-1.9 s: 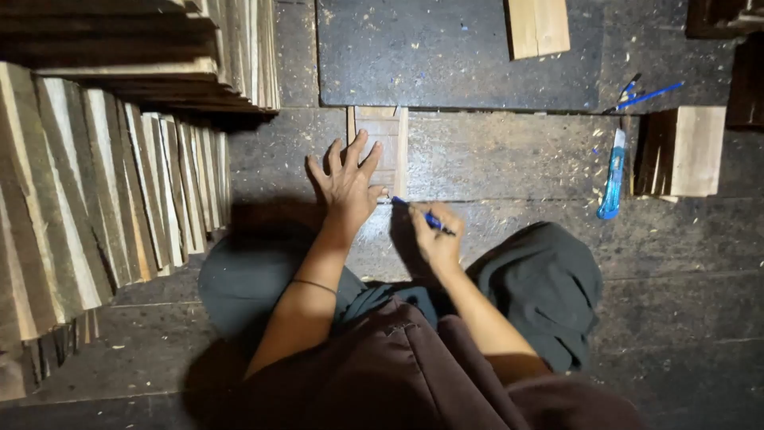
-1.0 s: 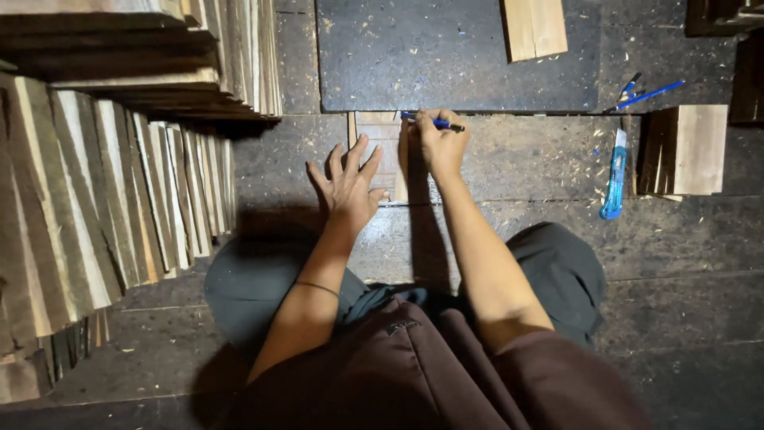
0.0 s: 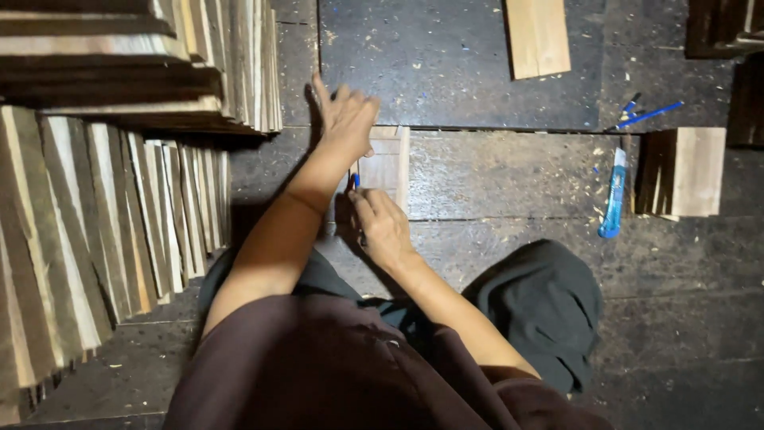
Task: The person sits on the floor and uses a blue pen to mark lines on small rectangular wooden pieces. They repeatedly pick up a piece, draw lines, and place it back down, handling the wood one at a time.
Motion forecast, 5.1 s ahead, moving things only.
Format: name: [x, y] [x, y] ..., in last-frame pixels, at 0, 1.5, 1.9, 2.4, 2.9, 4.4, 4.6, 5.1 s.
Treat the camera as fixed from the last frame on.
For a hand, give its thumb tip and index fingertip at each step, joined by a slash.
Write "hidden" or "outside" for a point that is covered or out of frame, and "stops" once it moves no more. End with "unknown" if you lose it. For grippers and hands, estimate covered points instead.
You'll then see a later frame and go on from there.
blue pen with black end: [357, 197] hidden [357, 183] [377, 217] [398, 254] [399, 222] [398, 223] [452, 177]
left hand: [366, 149]/[369, 117] [358, 128]/[394, 56] [365, 136]/[396, 57] [361, 133]/[397, 60] [355, 124]/[391, 72] [373, 212]/[374, 170] [373, 212]/[374, 168] [374, 211]/[371, 164]
right hand: [362, 212]/[353, 191] [340, 176]/[345, 159] [348, 211]/[344, 197] [339, 175]/[343, 169] [389, 243]/[384, 243] [389, 216]/[399, 190] [387, 215]/[397, 191] [444, 163]/[438, 167]

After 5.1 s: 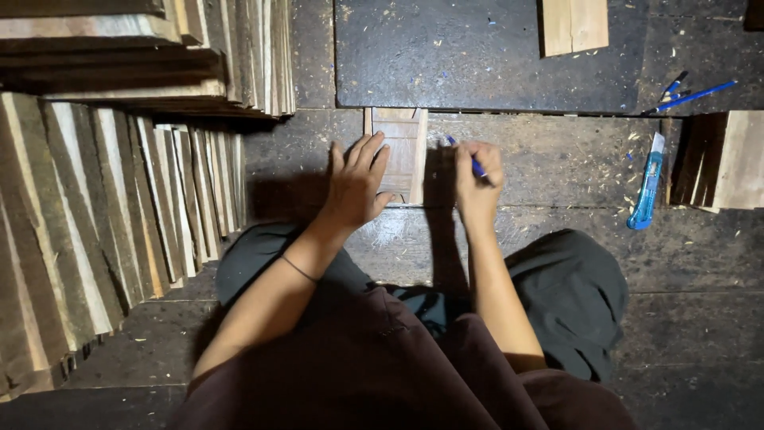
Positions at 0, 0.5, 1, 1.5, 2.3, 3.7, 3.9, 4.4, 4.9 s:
blue pen with black end: [473, 164] [418, 121] [421, 101] [419, 102] [415, 105] [392, 248] [406, 246] [407, 237] [406, 233]
left hand: [389, 198]/[387, 149] [389, 195]/[385, 147] [389, 196]/[384, 148] [393, 193]/[383, 145] [388, 194]/[384, 148] [380, 180]/[388, 146] stops
right hand: [464, 149]/[458, 153] [397, 115]/[400, 109] [392, 105]/[393, 106] [422, 115]/[413, 105] [390, 106]/[395, 102] [377, 237]/[378, 240] [394, 234]/[390, 232] [400, 221]/[400, 221] [394, 219]/[389, 220]

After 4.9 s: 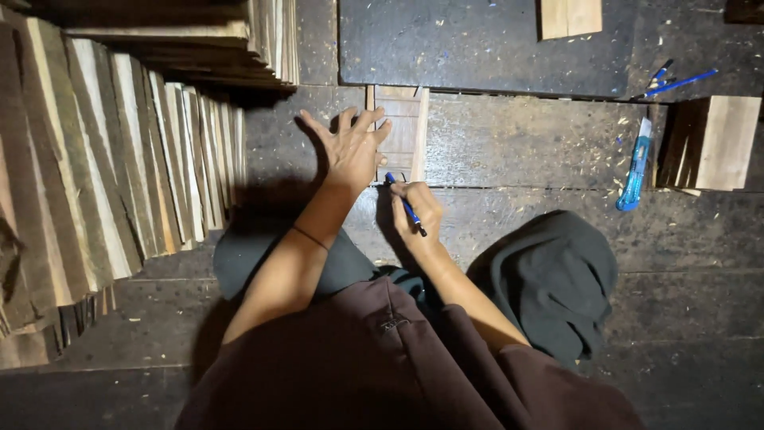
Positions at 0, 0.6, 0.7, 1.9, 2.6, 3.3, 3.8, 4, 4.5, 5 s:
blue pen with black end: [407, 207] [445, 150] [445, 126] hidden [398, 168] [464, 168] [469, 169] [470, 169] [470, 174] [476, 172]
thin lined tracing template: [398, 136] [397, 137] [396, 136] [406, 118] [394, 139] [472, 154] [472, 160] stops
small rectangular wooden piece: [405, 135] [403, 135] [400, 133] [416, 130] [395, 141] [403, 137] outside outside outside [15, 354]
left hand: [376, 156]/[389, 128] [377, 158]/[389, 127] [378, 156]/[389, 125] [376, 80]/[407, 44] [372, 111]/[357, 81] [427, 167]/[384, 118] [301, 394]/[245, 320] outside [35, 333]/outside [49, 316]/outside
right hand: [395, 193]/[390, 194] [434, 133]/[432, 137] [435, 110]/[435, 112] [373, 132]/[369, 126] [388, 178]/[407, 154] [445, 184]/[476, 162] [448, 184]/[478, 166] stops

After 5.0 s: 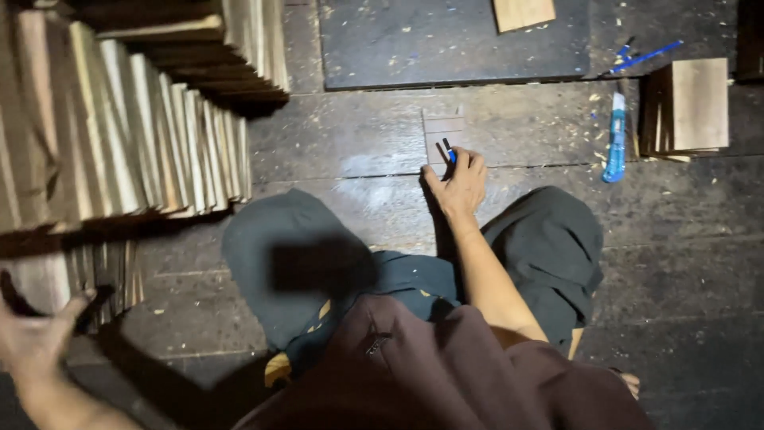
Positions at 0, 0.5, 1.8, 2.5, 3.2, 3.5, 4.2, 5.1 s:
blue pen with black end: [451, 154] [570, 59] [424, 175] [433, 135] [454, 146] [444, 145] [441, 145] [424, 147]
thin lined tracing template: [445, 139] [441, 124] stops
small rectangular wooden piece: [700, 104] [700, 104] [433, 94] [391, 124] [406, 146] [378, 134] [390, 136] [373, 136]
left hand: [87, 293]/[5, 279] [369, 183]/[366, 166] [370, 145]/[370, 126] [377, 147]/[365, 127] [358, 139]/[370, 140] [337, 131]/[315, 96] [365, 146]/[364, 161] [379, 187]/[368, 130]
right hand: [427, 168]/[454, 150] [541, 69]/[580, 55] [467, 117]/[435, 108] [399, 147]/[410, 135] [441, 126]/[424, 130] [409, 163]/[415, 132] [412, 141]/[423, 144] [411, 157]/[419, 141]

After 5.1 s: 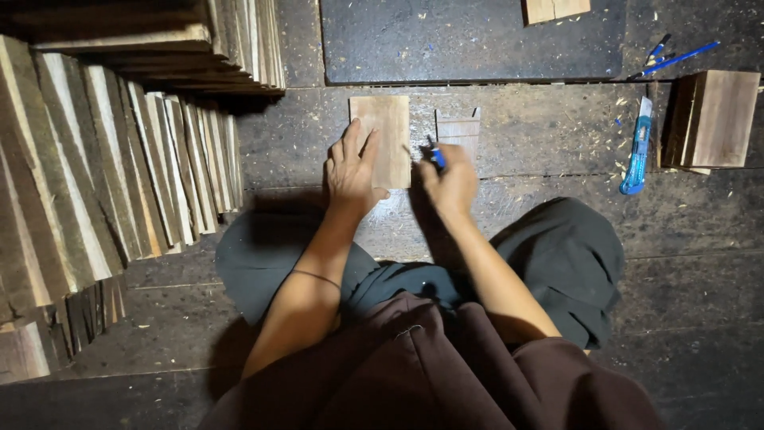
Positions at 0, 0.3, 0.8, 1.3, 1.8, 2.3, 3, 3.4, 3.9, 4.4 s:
blue pen with black end: [437, 155] [462, 153] [421, 160] [364, 215] [377, 221] [464, 157] [448, 146] [463, 137] [499, 139] [458, 159]
small rectangular wooden piece: [381, 141] [381, 131] [375, 133] [356, 120] [359, 121] [354, 136] [398, 144] [400, 144] [364, 128] [361, 140]
left hand: [385, 197]/[376, 134] [388, 184]/[370, 128] [381, 143]/[350, 114] [323, 130]/[347, 122] [326, 126]/[360, 112] [381, 160]/[352, 127] [346, 141]/[384, 143] [359, 139]/[393, 137] [388, 155]/[357, 130] [376, 181]/[336, 138]
right hand: [422, 166]/[432, 148] [437, 178]/[470, 146] [394, 174]/[403, 150] [365, 197]/[353, 176] [372, 194]/[361, 180] [454, 152]/[459, 145] [400, 152]/[439, 121] [447, 126]/[439, 137] [481, 134]/[489, 128] [430, 178]/[472, 146]

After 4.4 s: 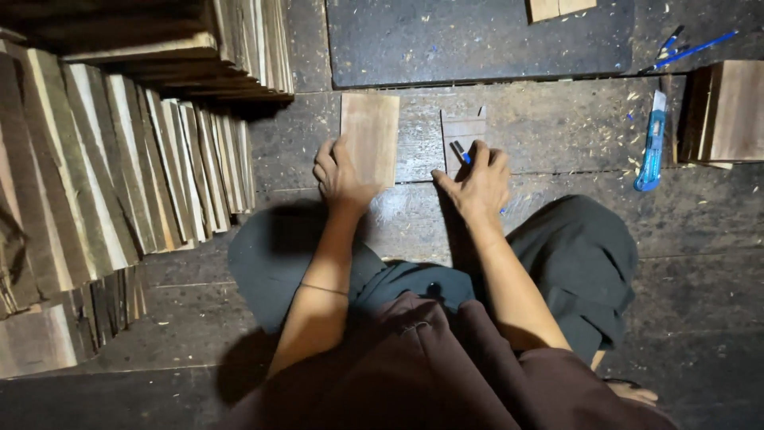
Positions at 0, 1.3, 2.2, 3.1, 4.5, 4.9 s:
blue pen with black end: [466, 158] [398, 166] [453, 145] [425, 172] [433, 180] [437, 173]
thin lined tracing template: [463, 140] [358, 145] [368, 138] [351, 124] [348, 135] [346, 138]
small rectangular wooden piece: [369, 141] [373, 132] [382, 135] stops
left hand: [385, 181]/[344, 139] [359, 160]/[354, 129] [386, 175]/[375, 133] [379, 172]/[371, 133] stops
right hand: [437, 177]/[479, 144] [384, 177]/[396, 155] [443, 133]/[442, 137] [412, 161]/[416, 170] [413, 173]/[414, 179] [418, 172]/[429, 167]

